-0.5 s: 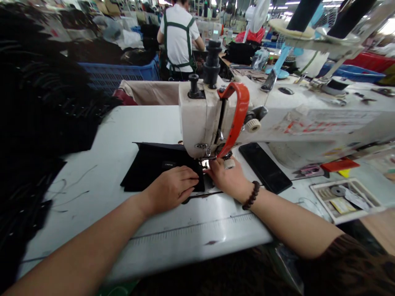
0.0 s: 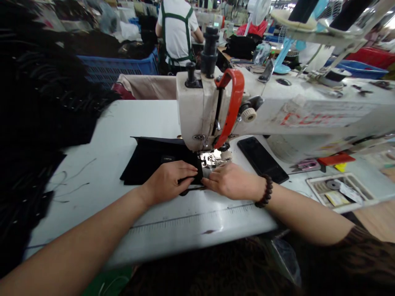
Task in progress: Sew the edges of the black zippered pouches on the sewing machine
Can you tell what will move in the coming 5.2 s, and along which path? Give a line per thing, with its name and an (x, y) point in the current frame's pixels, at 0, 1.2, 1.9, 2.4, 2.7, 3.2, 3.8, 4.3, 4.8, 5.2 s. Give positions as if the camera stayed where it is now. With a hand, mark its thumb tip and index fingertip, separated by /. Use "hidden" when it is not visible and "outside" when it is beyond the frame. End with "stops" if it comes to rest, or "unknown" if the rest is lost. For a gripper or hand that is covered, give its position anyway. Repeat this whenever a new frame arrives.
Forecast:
black zippered pouch: (164, 162) (165, 164) (164, 161) (163, 148) (163, 146) (162, 146) (154, 162) (173, 198) (179, 204) (180, 206)
left hand: (193, 177)/(198, 175) (197, 182)/(202, 180) (195, 182)/(201, 179) (191, 166)/(197, 166) (192, 160)/(196, 160) (191, 158)/(197, 158) (193, 167)/(195, 168) (181, 210)/(179, 175) (190, 242)/(197, 212) (181, 242)/(190, 214)
right hand: (208, 185)/(205, 183) (209, 196)/(208, 190) (206, 191)/(204, 183) (204, 178)/(201, 169) (203, 177)/(200, 168) (203, 177)/(201, 168) (203, 176)/(202, 169) (216, 194)/(210, 184) (219, 248)/(215, 242) (216, 249)/(210, 238)

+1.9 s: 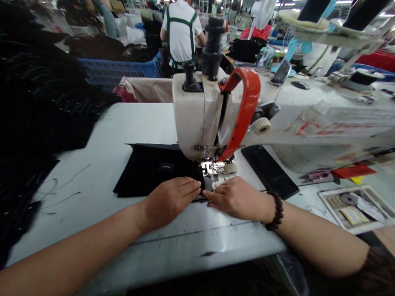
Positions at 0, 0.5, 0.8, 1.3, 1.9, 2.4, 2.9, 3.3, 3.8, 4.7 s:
black zippered pouch: (162, 170) (162, 155) (161, 152) (160, 152) (151, 170) (171, 211) (176, 220) (177, 225) stops
left hand: (195, 195)/(202, 190) (191, 176)/(198, 175) (192, 168)/(197, 168) (191, 166)/(198, 166) (193, 176)/(195, 176) (179, 226)/(177, 186) (187, 267)/(196, 231) (176, 273)/(188, 236) (193, 288)/(210, 262) outside/(210, 261)
right hand: (207, 205)/(205, 195) (205, 189)/(203, 178) (204, 188)/(201, 176) (204, 188)/(202, 177) (204, 187)/(203, 179) (218, 209)/(212, 196) (220, 277)/(216, 268) (217, 278)/(211, 264) (217, 290)/(219, 294) (226, 281)/(218, 276)

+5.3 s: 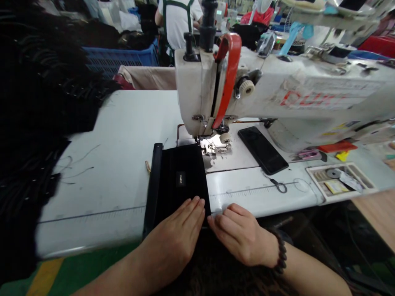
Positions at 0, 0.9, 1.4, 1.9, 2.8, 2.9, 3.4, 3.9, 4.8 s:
black zippered pouch: (179, 183) (176, 154) (176, 145) (175, 136) (175, 127) (174, 127) (163, 137) (161, 164) (166, 172)
left hand: (194, 231)/(206, 214) (187, 182)/(200, 176) (187, 172)/(197, 168) (185, 161)/(196, 157) (187, 146)/(195, 145) (188, 147)/(194, 147) (191, 155)/(193, 152) (192, 189)/(198, 168) (190, 185)/(195, 178)
right hand: (216, 227)/(210, 224) (209, 188)/(206, 186) (206, 174)/(203, 172) (202, 163)/(202, 158) (202, 164)/(199, 154) (202, 163)/(200, 154) (201, 163)/(200, 155) (204, 180)/(206, 169) (206, 177)/(203, 175)

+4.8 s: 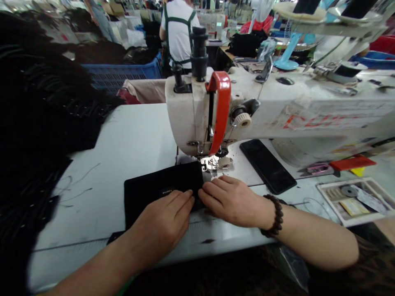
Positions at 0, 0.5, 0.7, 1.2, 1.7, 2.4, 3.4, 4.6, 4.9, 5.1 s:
black zippered pouch: (163, 197) (162, 197) (162, 197) (162, 196) (162, 188) (163, 180) (164, 175) (167, 156) (167, 154) (168, 152)
left hand: (188, 212)/(194, 202) (192, 216)/(203, 192) (190, 215)/(202, 194) (182, 216)/(202, 195) (186, 205)/(201, 187) (187, 192)/(200, 182) (186, 193)/(198, 185) (185, 174)/(197, 167) (184, 172)/(197, 167) (182, 166)/(197, 165)
right hand: (205, 202)/(202, 197) (205, 208)/(207, 208) (206, 208)/(209, 209) (204, 212)/(209, 214) (203, 198)/(204, 201) (206, 190)/(204, 188) (206, 191)/(207, 192) (205, 174)/(203, 171) (204, 174)/(205, 163) (201, 180)/(202, 166)

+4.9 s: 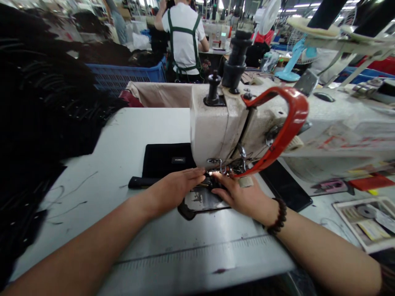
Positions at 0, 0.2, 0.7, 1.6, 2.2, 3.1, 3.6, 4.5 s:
black zippered pouch: (175, 164) (176, 162) (173, 167) (173, 166) (173, 166) (173, 167) (175, 166) outside
left hand: (192, 184)/(206, 179) (191, 178)/(206, 177) (191, 189)/(205, 181) (192, 188)/(204, 181) (194, 189)/(204, 180) (190, 187)/(204, 182) (190, 187)/(203, 182) outside/(135, 237)
right hand: (215, 188)/(215, 175) (212, 196)/(212, 179) (220, 191)/(219, 184) (216, 184)/(210, 180) (215, 184)/(213, 181) (216, 185)/(213, 185) (218, 189)/(214, 186) (235, 281)/(225, 262)

